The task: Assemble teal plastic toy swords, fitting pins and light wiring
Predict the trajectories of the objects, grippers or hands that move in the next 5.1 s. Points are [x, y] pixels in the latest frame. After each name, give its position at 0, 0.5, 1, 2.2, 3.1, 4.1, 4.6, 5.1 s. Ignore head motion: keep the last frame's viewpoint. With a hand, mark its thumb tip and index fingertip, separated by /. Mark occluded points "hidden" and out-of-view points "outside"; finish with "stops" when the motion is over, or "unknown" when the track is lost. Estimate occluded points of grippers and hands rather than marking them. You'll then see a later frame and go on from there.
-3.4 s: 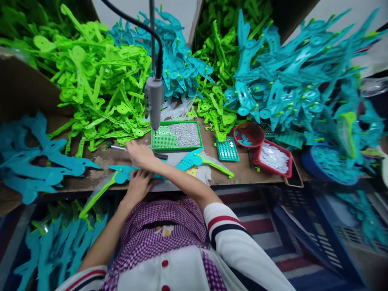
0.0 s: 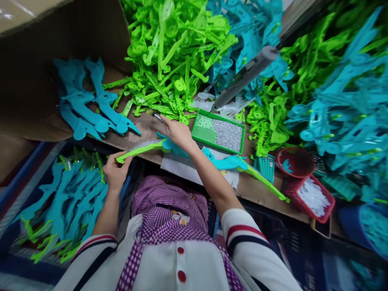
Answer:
assembled teal and green toy sword: [205, 157] [208, 150] [210, 151] [214, 150] [195, 162] [202, 161] [193, 158] [198, 150]
small black-handled hammer: [170, 125] [169, 130] [169, 130] [169, 130] [167, 131] [170, 156] [170, 132] [187, 132]
left hand: [130, 155]/[124, 152] [128, 128]/[122, 130] [127, 125]/[120, 128] [153, 138]/[153, 132] [139, 156]/[129, 156] [139, 158]/[136, 159] [132, 158]/[139, 152] [120, 139]/[127, 139]
right hand: [164, 127]/[160, 117] [203, 152]/[197, 146] [155, 142]/[157, 139] [189, 149]/[189, 145] [163, 127]/[164, 126] [170, 160]/[171, 167] [164, 125]/[163, 125] [193, 155]/[192, 149]

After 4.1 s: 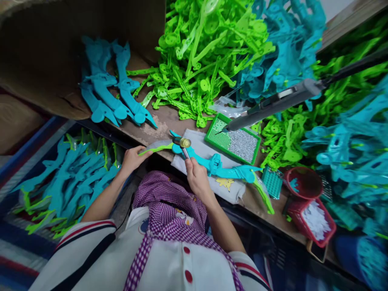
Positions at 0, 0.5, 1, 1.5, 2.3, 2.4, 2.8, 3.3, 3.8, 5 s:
assembled teal and green toy sword: [214, 166] [215, 164] [239, 158] [257, 163] [264, 166] [264, 167] [295, 170] [304, 176] [295, 171] [187, 193]
small black-handled hammer: [187, 156] [189, 132] [215, 135] stops
left hand: [151, 153]/[147, 152] [147, 151]/[153, 147] [140, 130]/[145, 132] [211, 152]/[213, 147] [216, 148]/[205, 151] [215, 147]/[205, 151] [199, 143]/[200, 132] [194, 134]/[191, 126] [181, 124]/[176, 119] [149, 182]/[161, 172]
right hand: [183, 160]/[182, 166] [181, 124]/[180, 123] [206, 159]/[206, 153] [235, 165]/[237, 152] [250, 184]/[249, 173] [258, 186]/[255, 175] [280, 187]/[280, 174] [275, 182]/[271, 173] [224, 154]/[224, 142] [183, 224]/[172, 219]

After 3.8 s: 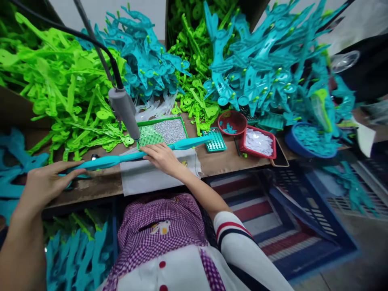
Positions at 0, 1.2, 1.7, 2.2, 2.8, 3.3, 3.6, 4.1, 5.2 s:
assembled teal and green toy sword: [143, 154] [105, 227] outside outside outside hidden hidden hidden hidden
teal sword shell with battery slot: [32, 165] [32, 165] [32, 165] [32, 165] [31, 166] [35, 161] [55, 164] [35, 177] [59, 163]
left hand: [80, 168]/[80, 164] [104, 232]/[112, 212] outside unknown
right hand: [143, 158]/[138, 149] [133, 251]/[118, 256] [120, 251]/[111, 259] [116, 237]/[112, 240] [138, 207]/[135, 209] [127, 199]/[123, 201] [99, 174]/[97, 174] [103, 175]/[99, 170] [103, 148]/[96, 143]

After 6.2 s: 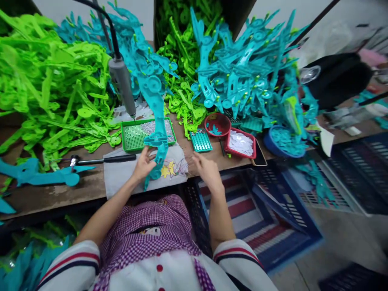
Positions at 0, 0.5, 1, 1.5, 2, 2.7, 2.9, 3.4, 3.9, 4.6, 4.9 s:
teal sword shell with battery slot: [158, 139] [153, 134] [153, 135] [152, 133] [152, 131] [151, 130] stops
left hand: [159, 163]/[154, 143] [152, 155]/[144, 138] [153, 155]/[143, 138] [153, 153]/[144, 138] [159, 155]/[145, 136] stops
right hand: [191, 157]/[191, 153] [192, 136]/[191, 130] [202, 136]/[199, 134] [197, 138]/[193, 136] [170, 146]/[167, 145] [162, 149]/[158, 147] [159, 149]/[156, 148] [199, 137]/[197, 138] [178, 141]/[179, 143] [158, 151]/[155, 150] [172, 154]/[169, 146]

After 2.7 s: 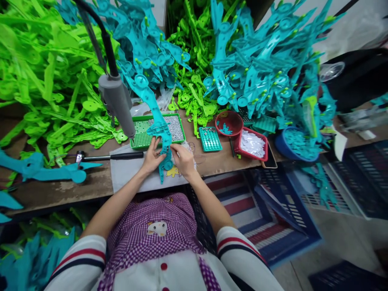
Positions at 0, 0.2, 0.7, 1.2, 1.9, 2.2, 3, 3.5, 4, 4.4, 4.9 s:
teal sword shell with battery slot: [159, 129] [159, 129] [159, 127] [159, 128] [158, 128] [158, 127] [188, 173] [166, 171] [167, 169] [154, 178] [149, 171]
thin LED light wiring: [188, 164] [188, 163] [189, 162] [189, 162] [189, 162] [189, 162] [173, 175] [175, 179] [182, 180] [193, 166] [203, 149]
left hand: [167, 155]/[152, 134] [166, 155]/[152, 135] [166, 155]/[151, 134] [167, 153]/[152, 133] [167, 152]/[151, 133] [166, 153]/[151, 133] [129, 156]/[130, 151] [146, 183]/[149, 159] [162, 181]/[171, 150] [152, 190]/[158, 162] [147, 182]/[150, 158]
right hand: [171, 149]/[167, 146] [168, 149]/[165, 147] [210, 137]/[208, 137] [188, 141]/[188, 143] [167, 150]/[163, 149] [181, 155]/[179, 146] [207, 180]/[204, 174] [187, 171]/[181, 165] [212, 157]/[192, 160] [201, 159]/[198, 161] [220, 126]/[210, 127]

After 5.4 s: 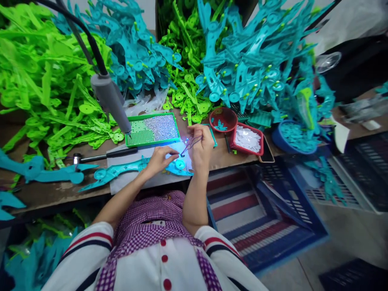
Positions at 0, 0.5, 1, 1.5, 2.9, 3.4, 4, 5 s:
thin LED light wiring: [190, 145] [186, 146] [182, 140] [183, 143] [178, 146] [175, 148] [166, 154] [163, 158]
left hand: [179, 155]/[179, 153] [178, 158]/[178, 149] [178, 152]/[179, 157] [178, 152]/[177, 163] [174, 144]/[175, 135] [160, 130]/[160, 128] [126, 161]/[125, 156] [132, 164]/[124, 157]
right hand: [196, 124]/[183, 125] [196, 141]/[192, 140] [192, 145]/[190, 133] [179, 153]/[173, 152] [196, 134]/[195, 136] [187, 151]/[188, 152] [188, 157]/[185, 158] [174, 168]/[169, 168]

